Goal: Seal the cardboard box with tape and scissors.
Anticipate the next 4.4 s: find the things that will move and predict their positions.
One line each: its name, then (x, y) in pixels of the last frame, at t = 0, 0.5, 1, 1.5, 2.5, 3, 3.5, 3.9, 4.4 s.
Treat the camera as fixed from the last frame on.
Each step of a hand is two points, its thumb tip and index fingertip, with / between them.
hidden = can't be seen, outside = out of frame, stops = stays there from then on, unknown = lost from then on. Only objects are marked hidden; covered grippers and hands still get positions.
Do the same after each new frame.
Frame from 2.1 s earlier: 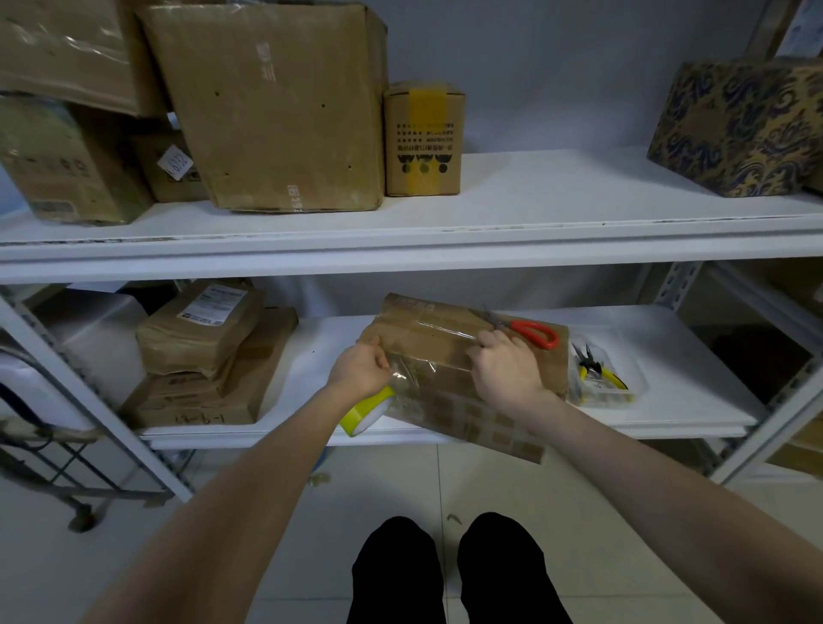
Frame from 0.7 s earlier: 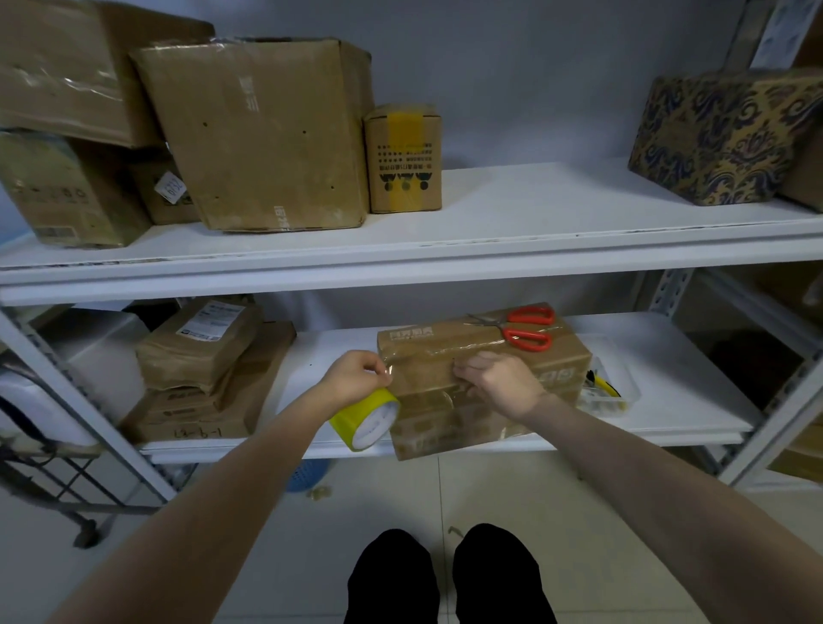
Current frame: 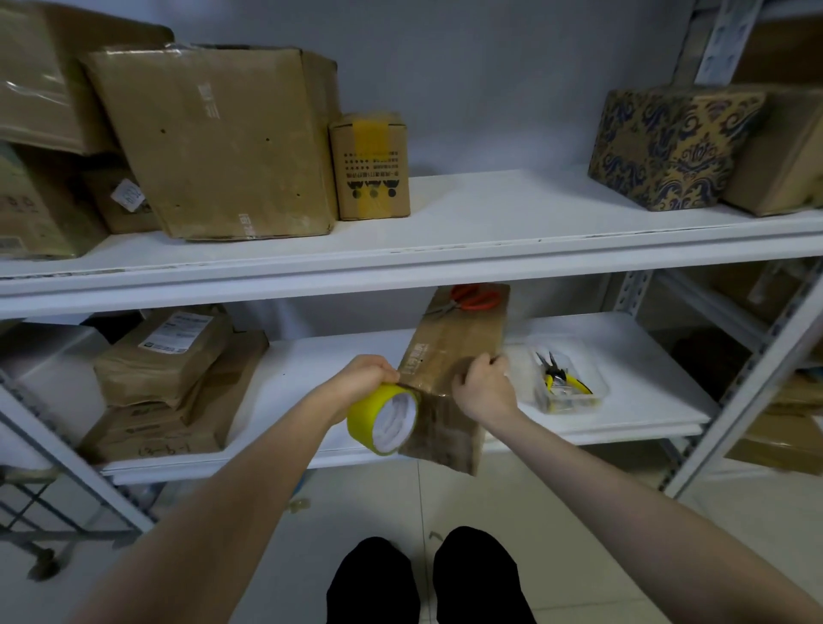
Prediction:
brown cardboard box with checkered tape marks and handwritten white label: (453, 373) (426, 376) (425, 375) (425, 375) (425, 375) (425, 375) (427, 368) (413, 370) (408, 370)
yellow tape roll: (383, 418) (376, 433) (387, 415) (397, 436) (379, 402) (393, 419) (393, 418) (422, 413) (440, 420)
left hand: (398, 378)/(397, 383) (397, 392)/(397, 395) (400, 370)/(404, 374) (409, 402)/(401, 401) (397, 369)/(403, 363) (397, 382)/(430, 372) (400, 385)/(400, 387) (414, 397)/(412, 407) (440, 395)/(427, 397)
right hand: (458, 375)/(478, 368) (466, 353)/(457, 350) (413, 368)/(413, 385) (428, 388)/(434, 401) (448, 350)/(460, 367) (442, 360)/(458, 368) (412, 380)/(430, 371) (456, 397)/(442, 359) (485, 393)/(456, 357)

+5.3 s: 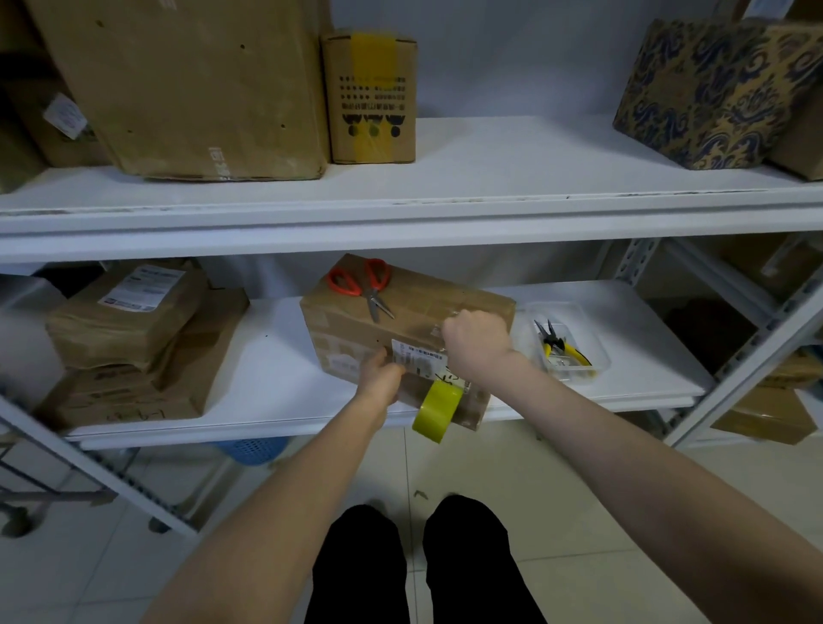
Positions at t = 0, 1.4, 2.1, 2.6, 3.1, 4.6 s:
yellow tape roll: (437, 410) (437, 410) (437, 410) (435, 419) (432, 424) (379, 404)
red-handled scissors: (363, 283) (428, 280) (488, 418) (519, 420) (504, 408) (506, 352)
left hand: (403, 370)/(410, 352) (398, 279)/(407, 287) (405, 387)/(412, 382) (446, 388)/(444, 385) (441, 387)/(449, 392) (397, 365)/(404, 375)
right hand: (464, 339)/(456, 341) (440, 319)/(442, 309) (460, 422)/(479, 430) (501, 417)/(520, 440) (490, 406)/(508, 423) (502, 361)/(530, 370)

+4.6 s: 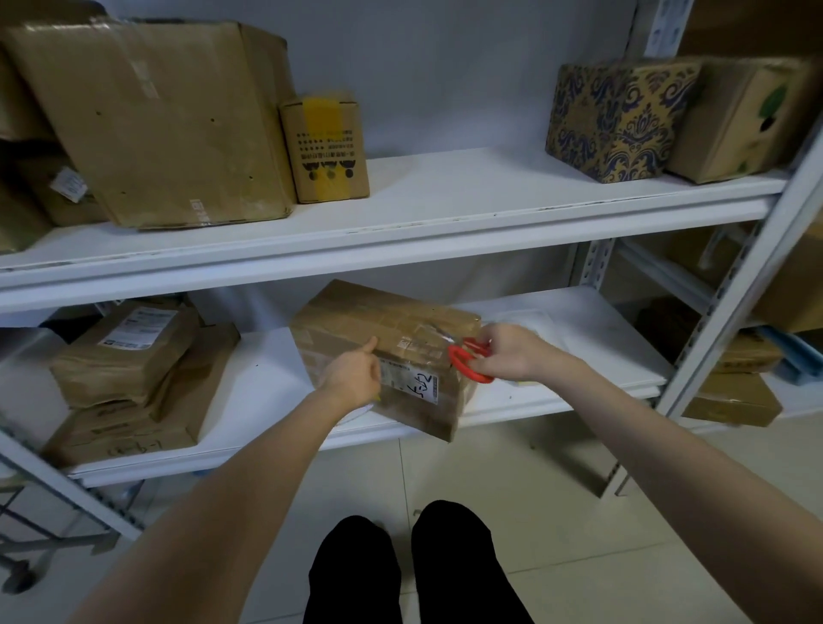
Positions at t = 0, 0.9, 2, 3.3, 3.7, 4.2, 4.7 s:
yellow tape roll: (354, 410) (351, 408) (354, 314) (320, 271) (318, 285) (323, 281) (328, 286)
red-handled scissors: (464, 354) (460, 331) (441, 200) (450, 203) stops
left hand: (369, 375)/(375, 382) (362, 369)/(367, 375) (363, 264)/(363, 274) (321, 216)/(309, 240) (323, 246)/(308, 271) (263, 257)/(292, 276) (330, 355)/(332, 359)
right hand: (458, 360)/(485, 367) (427, 392)/(420, 361) (431, 206)/(468, 195) (342, 191)/(348, 199) (342, 205)/(352, 195) (385, 250)/(361, 226) (417, 375)/(442, 307)

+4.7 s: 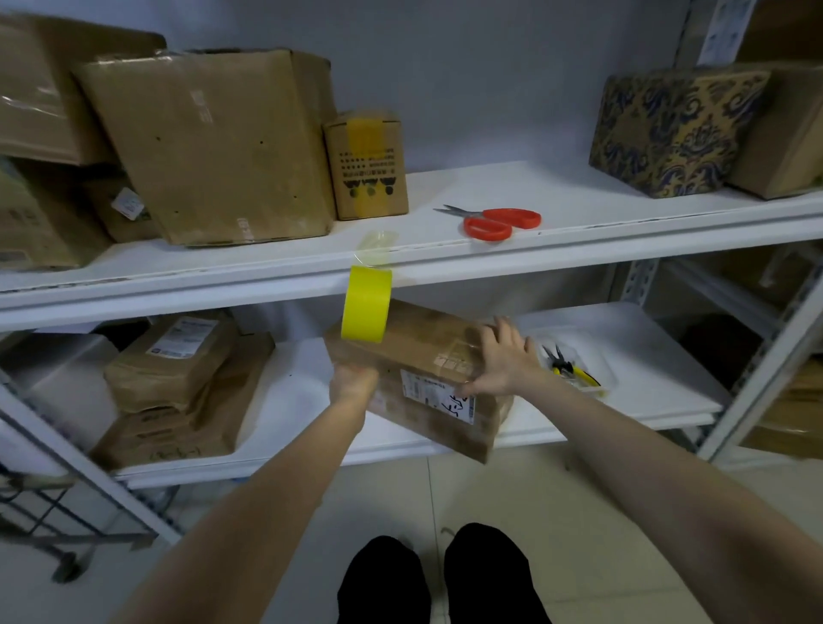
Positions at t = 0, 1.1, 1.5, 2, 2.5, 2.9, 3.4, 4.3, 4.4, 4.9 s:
brown cardboard box with checkered tape marks and handwritten white label: (422, 377) (427, 397) (421, 396) (410, 394) (404, 390) stops
yellow tape roll: (366, 304) (366, 304) (366, 304) (366, 304) (365, 304) (351, 298) (361, 273) (372, 334) (379, 352) (434, 467)
left hand: (366, 370)/(367, 374) (421, 422)/(412, 417) (388, 406)/(392, 408) (358, 375)/(368, 365) (332, 250)/(336, 274) (366, 252)/(349, 256) (365, 226)/(359, 233) (375, 272)/(380, 289) (382, 295)/(386, 314) (441, 429)/(435, 433)
right hand: (453, 394)/(478, 324) (459, 393)/(472, 379) (441, 457)/(447, 411) (471, 412)/(460, 393) (428, 333)/(422, 329) (413, 250)/(390, 233) (419, 257)/(394, 234) (432, 259)/(421, 260) (427, 271)/(433, 282) (473, 388)/(478, 401)

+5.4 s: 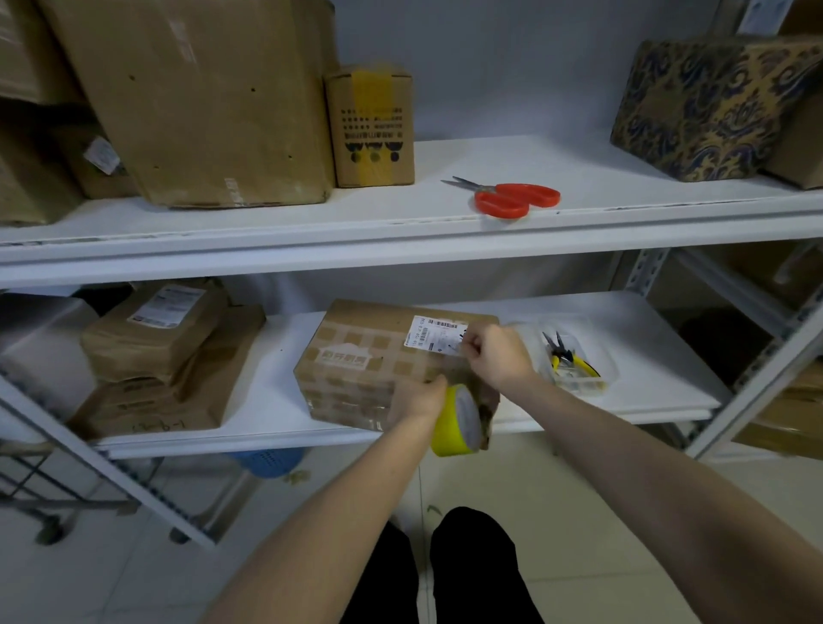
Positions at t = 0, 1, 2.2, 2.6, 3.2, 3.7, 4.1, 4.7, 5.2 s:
yellow tape roll: (457, 421) (445, 423) (434, 462) (438, 447) (435, 446) (437, 444) (437, 443) (441, 461) (428, 459)
red-handled scissors: (507, 197) (507, 197) (507, 197) (507, 197) (507, 197) (493, 201) (484, 295) (515, 436) (492, 430)
left hand: (441, 376)/(436, 380) (440, 377)/(451, 379) (450, 418)/(436, 418) (446, 418)/(432, 418) (441, 408)/(436, 400) (433, 412)/(426, 403) (437, 405)/(435, 411) (439, 426)/(440, 426) (436, 423)/(436, 423)
right hand: (468, 347)/(468, 352) (458, 360)/(466, 355) (442, 396)/(445, 370) (442, 394)/(452, 373) (482, 273)/(476, 268) (488, 201)/(523, 195) (470, 320)/(489, 315) (482, 433)/(524, 454) (466, 431)/(496, 440)

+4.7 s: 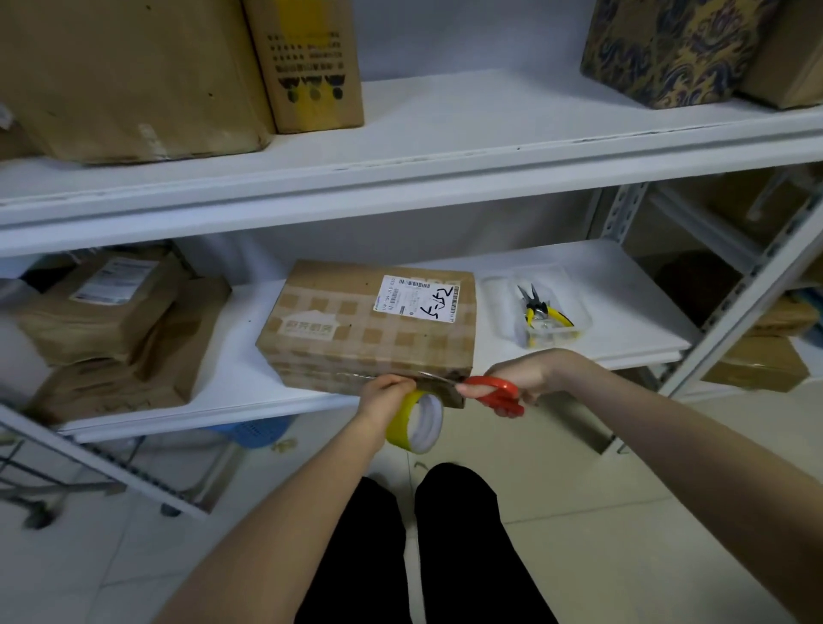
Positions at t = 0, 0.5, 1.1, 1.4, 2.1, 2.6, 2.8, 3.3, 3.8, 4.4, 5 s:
brown cardboard box with checkered tape marks and handwritten white label: (369, 329) (369, 329) (369, 329) (369, 329) (379, 336) (393, 332) stops
yellow tape roll: (415, 421) (402, 419) (372, 410) (366, 409) (355, 401) (363, 383) (361, 380) (378, 336) (360, 364) (370, 383) (370, 392)
red-handled scissors: (484, 391) (461, 386) (475, 401) (450, 310) (477, 292) stops
left hand: (411, 386)/(411, 386) (408, 383)/(407, 383) (380, 371)/(390, 377) (376, 369)/(385, 374) (359, 360)/(367, 362) (359, 336)/(367, 339) (359, 334)/(367, 336) (375, 322)/(363, 340) (368, 317)/(354, 325) (369, 333)/(374, 327) (372, 343)/(371, 336)
right hand: (451, 390)/(494, 408) (435, 390)/(465, 396) (443, 407)/(479, 416) (442, 321)/(457, 325) (461, 383)/(433, 356) (369, 333)/(388, 354) (372, 341)/(376, 350) (397, 291)/(402, 302) (379, 292)/(386, 301) (375, 299)/(379, 304) (392, 298)/(403, 268)

